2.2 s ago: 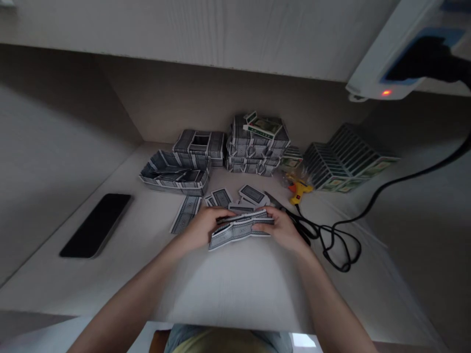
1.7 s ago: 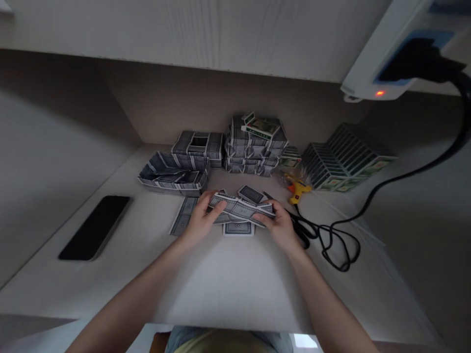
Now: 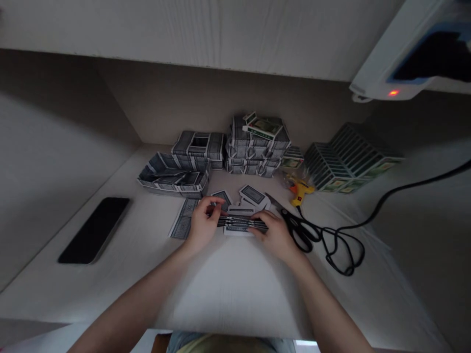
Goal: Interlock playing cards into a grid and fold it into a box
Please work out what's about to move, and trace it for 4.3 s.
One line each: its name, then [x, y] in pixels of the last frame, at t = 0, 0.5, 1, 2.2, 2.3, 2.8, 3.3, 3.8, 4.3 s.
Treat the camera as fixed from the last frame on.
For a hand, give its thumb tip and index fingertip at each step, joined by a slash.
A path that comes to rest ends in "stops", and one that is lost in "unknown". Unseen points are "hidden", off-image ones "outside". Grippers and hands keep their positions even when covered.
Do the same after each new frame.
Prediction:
stack of folded card strips: [240, 223] [242, 215] [244, 216] [242, 214] [242, 213] [243, 218] [244, 218] [255, 202] [260, 197]
open box woven from cards: [174, 176] [174, 176] [174, 176] [174, 176] [174, 176] [174, 176] [174, 176] [170, 176] [192, 188]
left hand: [221, 206]/[222, 203] [229, 219]/[232, 202] [229, 213]/[225, 196] [230, 219]/[227, 201] [230, 219]/[227, 204] [231, 220]/[225, 215] [231, 220]/[226, 214] [200, 197]/[199, 179] [219, 216]/[228, 209]
right hand: [252, 229]/[250, 222] [255, 224]/[255, 222] [263, 215]/[265, 206] [255, 224]/[261, 216] [255, 224]/[261, 217] [252, 227]/[251, 216] [254, 223]/[254, 219] [263, 216]/[268, 211] [269, 212]/[275, 209]

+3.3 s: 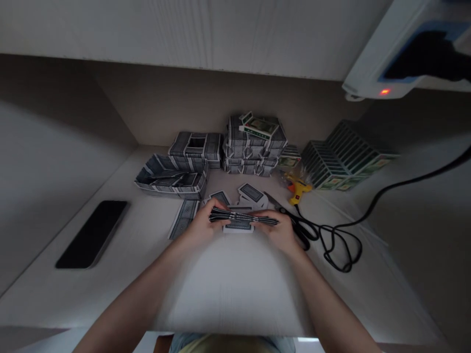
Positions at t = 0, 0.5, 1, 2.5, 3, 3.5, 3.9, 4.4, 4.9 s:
stack of folded card strips: [243, 218] [253, 201] [258, 197] [257, 197] [257, 197] [263, 193] [262, 193] [265, 193] [266, 191]
open box woven from cards: [171, 177] [167, 178] [189, 190] hidden [208, 197] stops
bunch of short folded card pieces: hidden hidden hidden hidden [214, 190] [189, 185] [184, 187] [179, 163] [207, 198]
left hand: [229, 220]/[225, 214] [197, 198]/[197, 180] [217, 216]/[226, 209] unknown
right hand: [253, 223]/[253, 218] [261, 215]/[267, 210] [267, 212]/[273, 208] [264, 212]/[268, 207] [264, 211]/[268, 207] [269, 209]/[275, 204] [268, 209]/[274, 205] [271, 208]/[277, 204] [271, 208]/[278, 204]

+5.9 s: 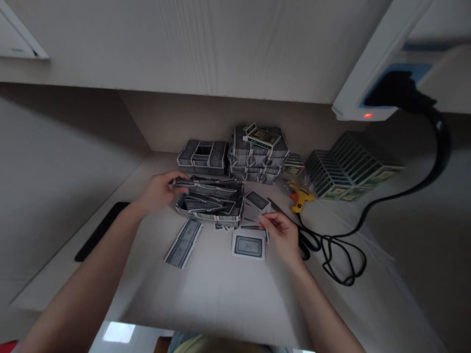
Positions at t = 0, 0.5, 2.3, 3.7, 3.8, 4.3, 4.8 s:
stack of folded card strips: [206, 187] [209, 194] [177, 182] stops
long folded card sleeve: [183, 243] [183, 243] [183, 243] [209, 230] [210, 226] [218, 225] [216, 233]
playing card: [249, 246] [249, 246] [249, 246] [251, 223] [255, 220] [240, 218] [245, 221]
left hand: [190, 187]/[190, 179] [197, 199]/[196, 178] [141, 186]/[139, 177] [218, 228]/[220, 218] [219, 229]/[221, 216] [227, 229]/[225, 223] [224, 237]/[221, 221]
right hand: [261, 219]/[262, 219] [261, 218]/[262, 218] [252, 235]/[253, 224] [257, 221]/[261, 222] [259, 219]/[263, 221] [245, 225]/[251, 225] [250, 220]/[254, 218]

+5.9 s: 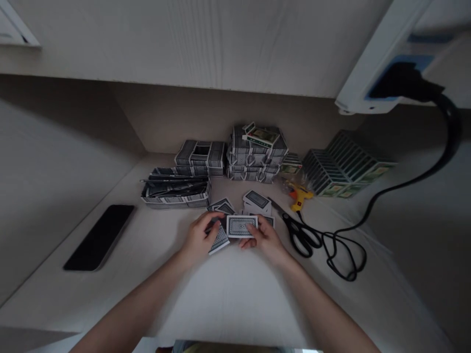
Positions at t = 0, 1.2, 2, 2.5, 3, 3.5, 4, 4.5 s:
long folded card sleeve: [218, 237] [227, 249] [231, 237] [231, 236] [237, 234] [233, 237] [230, 230] [224, 220]
playing card: [242, 227] [243, 244] [242, 236] [244, 234] hidden hidden hidden hidden
playing card: [266, 223] [266, 223] [266, 223] [266, 223] [266, 223] [266, 223] [266, 223] [253, 215]
left hand: [219, 223]/[224, 218] [226, 230]/[232, 231] [233, 250]/[238, 223] [220, 234]/[230, 219] [219, 230]/[223, 211] [236, 250]/[234, 218] [232, 240]/[232, 216] [223, 230]/[224, 210]
right hand: [246, 224]/[248, 223] [245, 245]/[246, 247] [245, 238]/[240, 238] [245, 234]/[244, 238] [251, 226]/[251, 233] [247, 227]/[243, 230] [246, 224]/[243, 230] [258, 219]/[259, 208]

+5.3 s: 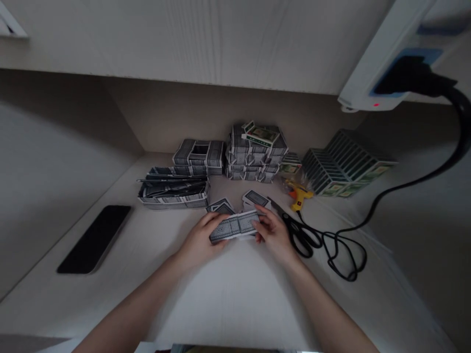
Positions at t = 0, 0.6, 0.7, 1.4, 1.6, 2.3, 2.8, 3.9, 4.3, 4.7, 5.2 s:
long folded card sleeve: [227, 228] [227, 236] [227, 235] [228, 232] [227, 233] [230, 232] [227, 223] [222, 218] [218, 214] [222, 220] [225, 223]
playing card: [247, 222] [247, 231] [248, 230] [249, 227] [248, 228] [243, 230] hidden hidden hidden hidden hidden
left hand: [225, 237]/[231, 217] [230, 246]/[235, 222] [230, 246]/[235, 221] [229, 243]/[234, 220] [229, 244]/[235, 221] [228, 244]/[232, 222] [228, 237]/[224, 214] [221, 229]/[221, 211] [217, 225]/[217, 207] [221, 231]/[222, 210] [224, 235]/[225, 212]
right hand: [253, 222]/[255, 207] [243, 231]/[245, 229] [243, 230]/[247, 231] [246, 228]/[249, 224] [244, 229]/[248, 226] [237, 238]/[238, 229] [255, 239]/[253, 217] [258, 227]/[261, 210] [261, 228]/[264, 208] [258, 230]/[260, 209] [256, 234]/[254, 213]

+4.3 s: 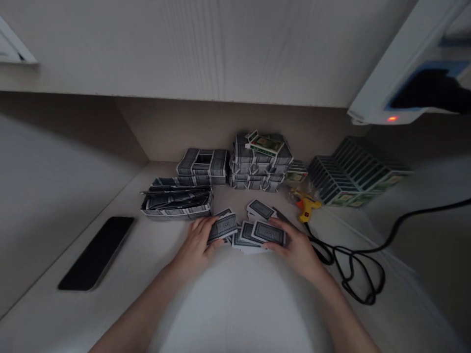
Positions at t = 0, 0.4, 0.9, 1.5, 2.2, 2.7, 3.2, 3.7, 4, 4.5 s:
long folded card sleeve: [222, 227] [226, 234] [230, 237] [230, 242] [231, 245] [232, 245] [232, 246] [231, 247] [232, 246] hidden
playing card: [269, 233] [265, 234] [262, 238] [262, 243] [260, 246] [259, 248] [258, 249] [258, 251] [257, 249] [255, 245]
left hand: [221, 239]/[221, 219] [225, 246]/[227, 223] [228, 251]/[230, 226] [229, 254]/[233, 229] stops
right hand: [267, 243]/[270, 220] [264, 245]/[266, 222] [262, 250]/[260, 227] [262, 256]/[258, 231] [257, 258]/[254, 233] [257, 263]/[256, 234] [253, 265]/[255, 228] [253, 266]/[258, 223] [253, 266]/[257, 223] [256, 262]/[260, 222]

